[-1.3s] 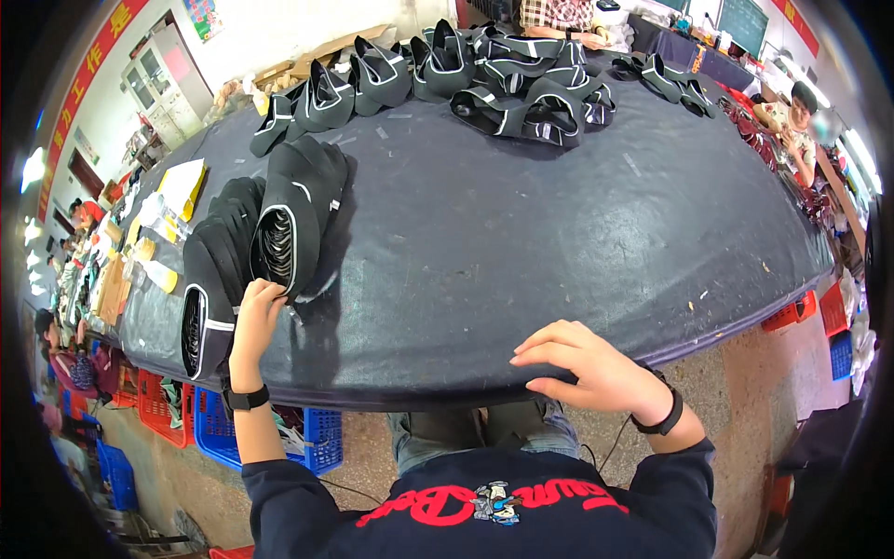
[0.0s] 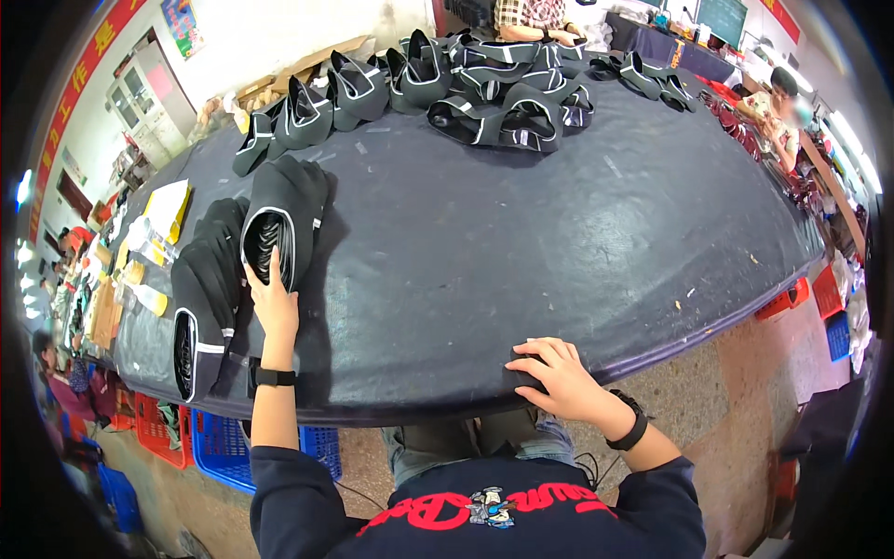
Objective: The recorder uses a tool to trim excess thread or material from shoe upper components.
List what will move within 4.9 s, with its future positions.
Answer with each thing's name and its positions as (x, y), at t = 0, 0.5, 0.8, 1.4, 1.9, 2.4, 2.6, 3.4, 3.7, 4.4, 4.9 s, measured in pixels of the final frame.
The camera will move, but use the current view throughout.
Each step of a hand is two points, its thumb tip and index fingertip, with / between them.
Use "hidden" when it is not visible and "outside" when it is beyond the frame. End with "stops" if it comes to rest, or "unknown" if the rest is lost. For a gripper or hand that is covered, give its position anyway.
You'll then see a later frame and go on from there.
black shoe upper with white trim: (465, 122) (465, 122) (465, 122) (465, 122) (514, 214) (498, 346) (523, 325) (498, 322) (495, 325) (520, 321) (530, 326)
left hand: (293, 296)/(264, 250) (305, 267)/(254, 217) (419, 156)/(392, 100) (468, 165)/(470, 161) (417, 148)/(487, 141) (436, 330)/(477, 280) (482, 338)/(479, 318) (501, 347)/(524, 324) (496, 355)/(518, 330) (519, 357)/(534, 333) (530, 366)/(546, 344)
right hand: (521, 390)/(513, 368) (531, 368)/(534, 348) (549, 348)/(551, 334) (540, 355)/(546, 342) (559, 337)/(571, 314) (522, 371)/(523, 368) (541, 341)/(541, 344) (506, 411)/(523, 371) (608, 357)/(622, 345) (643, 366)/(655, 354) (615, 400)/(626, 389)

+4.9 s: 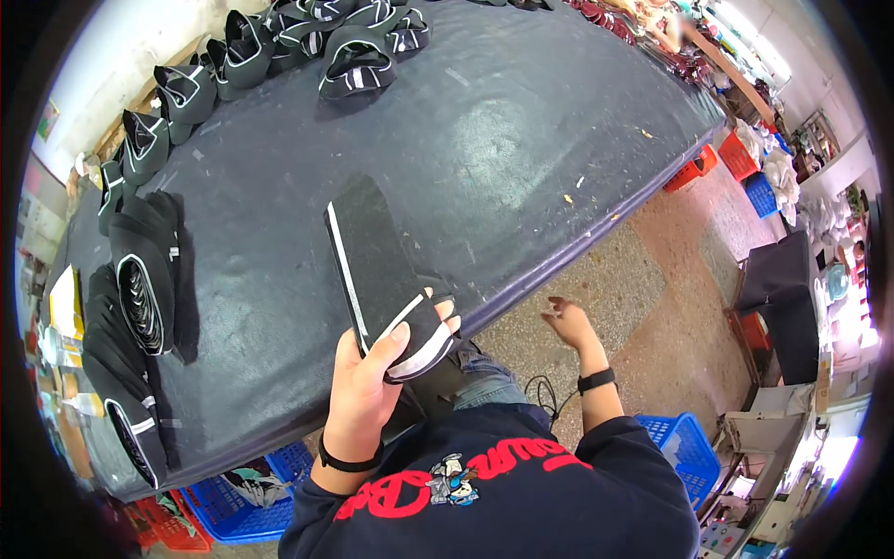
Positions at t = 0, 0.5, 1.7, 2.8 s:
black shoe upper with white trim: (383, 282) (391, 281) (407, 291) (357, 306)
left hand: (404, 326)/(421, 292) (430, 354)/(429, 301) (449, 395)/(450, 372) (346, 293)/(367, 322)
right hand: (543, 314)/(551, 298) (558, 298)/(563, 295) (491, 342)/(480, 328) (437, 374)/(441, 371)

